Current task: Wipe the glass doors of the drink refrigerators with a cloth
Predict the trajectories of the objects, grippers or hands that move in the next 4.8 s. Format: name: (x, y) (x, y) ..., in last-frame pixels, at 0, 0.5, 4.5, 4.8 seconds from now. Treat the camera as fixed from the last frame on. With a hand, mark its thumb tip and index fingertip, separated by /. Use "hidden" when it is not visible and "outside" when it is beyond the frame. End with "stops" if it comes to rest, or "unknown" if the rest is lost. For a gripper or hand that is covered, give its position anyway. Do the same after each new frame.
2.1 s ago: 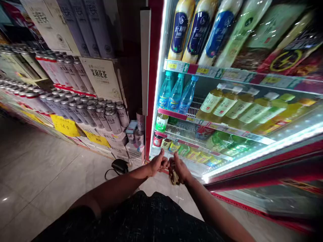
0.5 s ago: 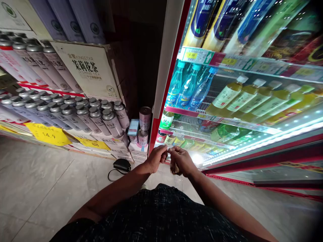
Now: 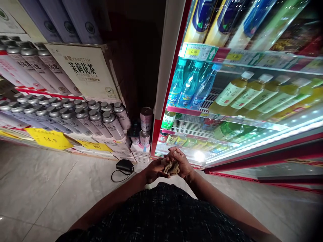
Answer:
brown patterned cloth: (171, 168) (160, 157) (146, 158) (152, 165)
left hand: (168, 165)/(168, 164) (158, 152)/(158, 152) unknown
right hand: (173, 151)/(171, 150) (160, 152)/(159, 150) (141, 157)/(141, 156) (146, 161)/(148, 159)

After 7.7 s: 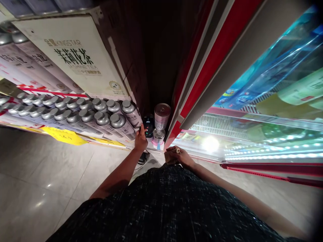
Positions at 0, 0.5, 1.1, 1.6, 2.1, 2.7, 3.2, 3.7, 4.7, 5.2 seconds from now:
brown patterned cloth: (171, 157) (169, 156) (169, 157) (170, 156) (171, 155) (170, 155) (168, 157) (167, 160) (195, 153) (198, 166)
left hand: (144, 139)/(142, 123) (144, 139)/(143, 124) (144, 139)/(143, 124) (145, 138)/(144, 124) (146, 135)/(144, 122) (144, 136)/(143, 121) (155, 147)/(158, 133) (162, 156)/(163, 146) (193, 154)/(189, 150) (198, 167)/(189, 163)
right hand: (169, 154)/(168, 151) (168, 154)/(167, 151) (168, 154)/(167, 151) (168, 154)/(168, 152) (170, 153)/(168, 150) (169, 153)/(167, 150) (167, 155)/(166, 152) (164, 154)/(166, 154) (194, 158)/(195, 144) (200, 156)/(195, 153)

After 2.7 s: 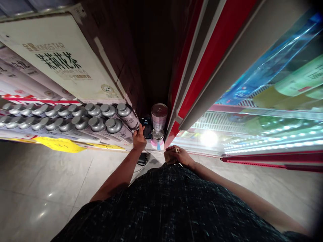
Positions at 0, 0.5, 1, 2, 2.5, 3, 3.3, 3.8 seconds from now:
brown patterned cloth: (171, 156) (169, 158) (168, 161) (196, 152) (200, 166) (216, 169) (310, 171) hidden
left hand: (143, 138)/(140, 123) (155, 148)/(156, 134) (163, 157)/(163, 147) (194, 154)/(190, 149) (200, 166)/(190, 163) (187, 155)/(182, 166) (213, 154)/(208, 158) unknown
right hand: (169, 154)/(168, 151) (168, 156)/(167, 153) (165, 155)/(167, 155) (196, 158)/(196, 143) (202, 156)/(196, 152) (224, 142)/(210, 161) outside/(298, 155) unknown

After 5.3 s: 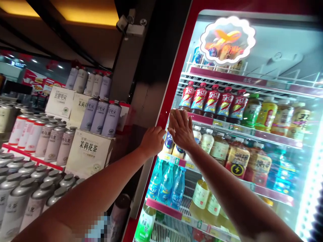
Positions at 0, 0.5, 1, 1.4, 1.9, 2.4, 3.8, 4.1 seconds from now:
brown patterned cloth: (173, 121) (179, 94) (186, 69) (180, 63) (189, 56) (193, 49) (259, 64) (255, 60)
left hand: (160, 136)/(166, 134) (165, 137)/(165, 138) (164, 137)/(164, 139) (165, 136)/(164, 139) (165, 135)/(164, 140) (165, 135)/(164, 140) (168, 134)/(164, 141) (168, 135)/(164, 141)
right hand: (168, 128)/(170, 113) (176, 100)/(176, 87) (185, 75)/(185, 62) (178, 69)/(180, 55) (186, 60)/(187, 48) (191, 53)/(191, 41) (256, 59)/(257, 49) (257, 59)/(254, 52)

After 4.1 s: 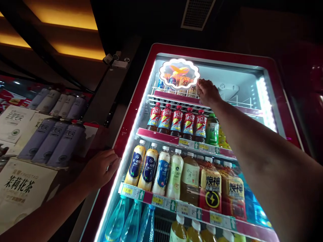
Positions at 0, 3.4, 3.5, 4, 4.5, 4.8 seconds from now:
brown patterned cloth: (200, 87) hidden hidden hidden (219, 94) (214, 93)
left hand: (120, 159)/(116, 167) (189, 134)/(189, 118) (189, 135)/(188, 118) (190, 134)/(189, 118) (185, 136)/(186, 121) (170, 125)/(172, 113)

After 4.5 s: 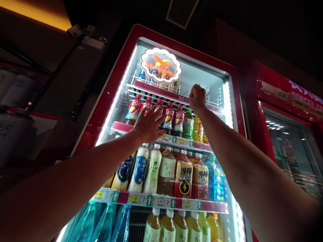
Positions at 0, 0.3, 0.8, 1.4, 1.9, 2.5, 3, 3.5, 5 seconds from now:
brown patterned cloth: (196, 91) (193, 90) (170, 84) (161, 80) (149, 74) (127, 71) (116, 71) (122, 77) (170, 89)
left hand: (164, 130)/(166, 116) (150, 119)/(152, 107) (141, 119)/(143, 105) (134, 115)/(139, 106) (130, 115)/(137, 107) (122, 118)/(126, 105) (121, 119)/(124, 105) (120, 119)/(120, 108) (159, 121)/(159, 104)
right hand: (193, 93)/(193, 84) (185, 89)/(188, 82) (167, 86)/(168, 77) (155, 83)/(156, 74) (143, 78)/(145, 68) (124, 77)/(122, 66) (114, 77)/(110, 66) (120, 83)/(116, 71) (168, 96)/(165, 85)

